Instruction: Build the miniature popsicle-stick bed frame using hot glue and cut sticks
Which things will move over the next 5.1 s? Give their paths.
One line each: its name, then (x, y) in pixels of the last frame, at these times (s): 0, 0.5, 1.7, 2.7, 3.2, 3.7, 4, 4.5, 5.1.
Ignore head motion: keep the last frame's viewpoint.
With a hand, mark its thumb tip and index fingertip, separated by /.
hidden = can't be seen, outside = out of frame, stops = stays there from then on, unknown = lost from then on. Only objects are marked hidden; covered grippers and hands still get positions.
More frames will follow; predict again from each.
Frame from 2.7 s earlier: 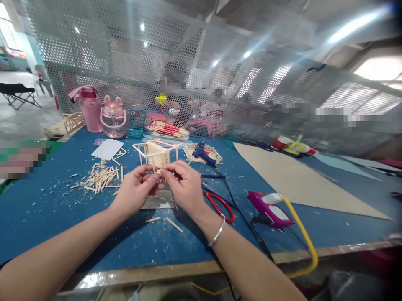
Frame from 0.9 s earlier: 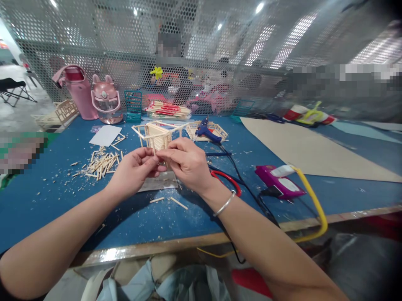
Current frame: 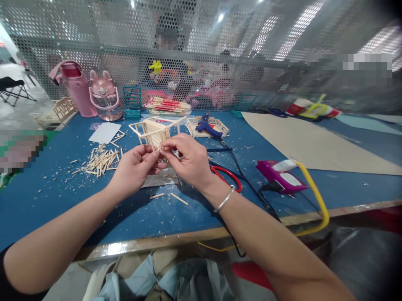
left hand: (166, 151)/(159, 154) (165, 151)/(158, 155) (161, 152)/(159, 153) (163, 150)/(156, 153) (164, 158)/(158, 154) (167, 161)/(165, 160) (155, 157)/(155, 157) (154, 159)/(153, 157) (152, 157)/(152, 152)
right hand: (164, 148)/(160, 149) (165, 149)/(159, 152) (163, 150)/(155, 151) (168, 148)/(161, 147) (162, 151)/(155, 153) (173, 139)/(170, 142) (189, 141)/(190, 141) (176, 172)/(173, 173) (176, 175)/(178, 179)

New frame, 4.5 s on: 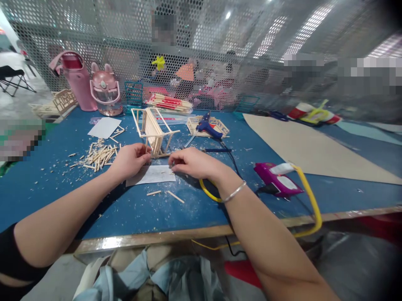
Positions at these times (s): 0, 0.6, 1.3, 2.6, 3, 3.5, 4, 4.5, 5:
popsicle-stick bed frame: (155, 132) (153, 131) (155, 131) (155, 133) (155, 133) (156, 132) (155, 133) (161, 134) (162, 136)
left hand: (152, 156)/(152, 154) (151, 154)/(151, 149) (154, 145)/(154, 145) (161, 150)/(159, 145) (160, 147)/(159, 150) (161, 150)/(158, 152) (157, 144)/(156, 144) (164, 145)/(156, 147) (162, 144)/(157, 147)
right hand: (174, 170)/(171, 171) (174, 173)/(176, 176) (176, 176)/(177, 179) (160, 145)/(157, 151) (161, 146)/(157, 151) (163, 144)/(161, 150) (164, 144)/(167, 134) (169, 144)/(166, 132) (172, 144)/(168, 136)

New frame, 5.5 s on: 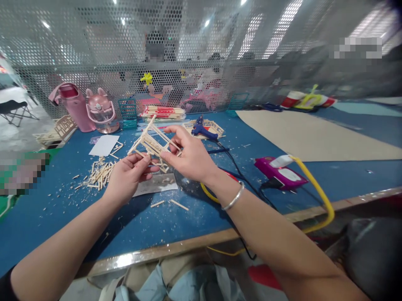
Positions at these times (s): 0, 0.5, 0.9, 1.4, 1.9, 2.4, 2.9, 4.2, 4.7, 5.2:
popsicle-stick bed frame: (155, 146) (142, 140) (140, 139) (139, 139) (139, 139) (138, 140) (139, 141) (146, 143) stops
blue hot glue gun: (203, 130) (203, 130) (203, 130) (203, 130) (203, 130) (203, 130) (203, 130) (199, 128) (208, 119) (205, 117)
short cut wooden stick: hidden (147, 157) (146, 156) hidden hidden hidden (125, 165) hidden hidden hidden
left hand: (155, 156)/(152, 159) (143, 152)/(142, 154) (142, 152)/(141, 154) (140, 151)/(140, 154) (139, 152)/(140, 153) (136, 155)/(139, 152) (120, 146)/(123, 154) (126, 145)/(130, 152) stops
right hand: (164, 153)/(162, 133) (151, 144)/(146, 133) (149, 144)/(144, 135) (143, 146)/(142, 131) (142, 147)/(141, 131) (140, 147)/(141, 132) (144, 148)/(140, 133) (200, 137)/(202, 130) (204, 123)/(207, 125) (202, 122)/(203, 126)

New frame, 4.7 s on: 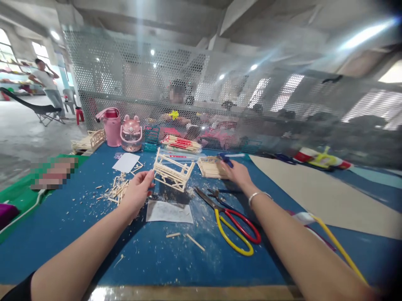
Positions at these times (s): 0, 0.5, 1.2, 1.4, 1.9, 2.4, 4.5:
blue hot glue gun: (225, 160) (224, 159) (196, 181) (193, 182) (190, 182) (193, 184) (225, 162)
right hand: (221, 162)/(222, 165) (221, 162)/(220, 166) (200, 190)/(194, 191) (199, 191)/(189, 182) (196, 190)/(197, 197) (198, 192)/(189, 184) (223, 172)/(218, 168)

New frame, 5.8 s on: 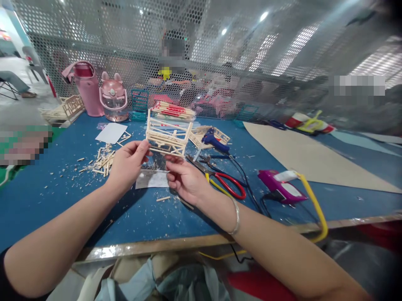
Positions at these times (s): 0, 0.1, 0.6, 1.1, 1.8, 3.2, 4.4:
popsicle-stick bed frame: (168, 135) (167, 136) (168, 135) (168, 136) (169, 146) (174, 151) (174, 149)
left hand: (150, 140)/(151, 149) (150, 140)/(151, 149) (151, 139)/(151, 149) (150, 140)/(150, 148) (155, 161)/(153, 159) (156, 152)/(155, 155) (165, 171)/(162, 180)
right hand: (164, 164)/(167, 159) (160, 165)/(163, 159) (159, 167)/(159, 160) (170, 168)/(173, 173) (178, 174)/(169, 173) (202, 160)/(199, 169) (204, 153)/(209, 173)

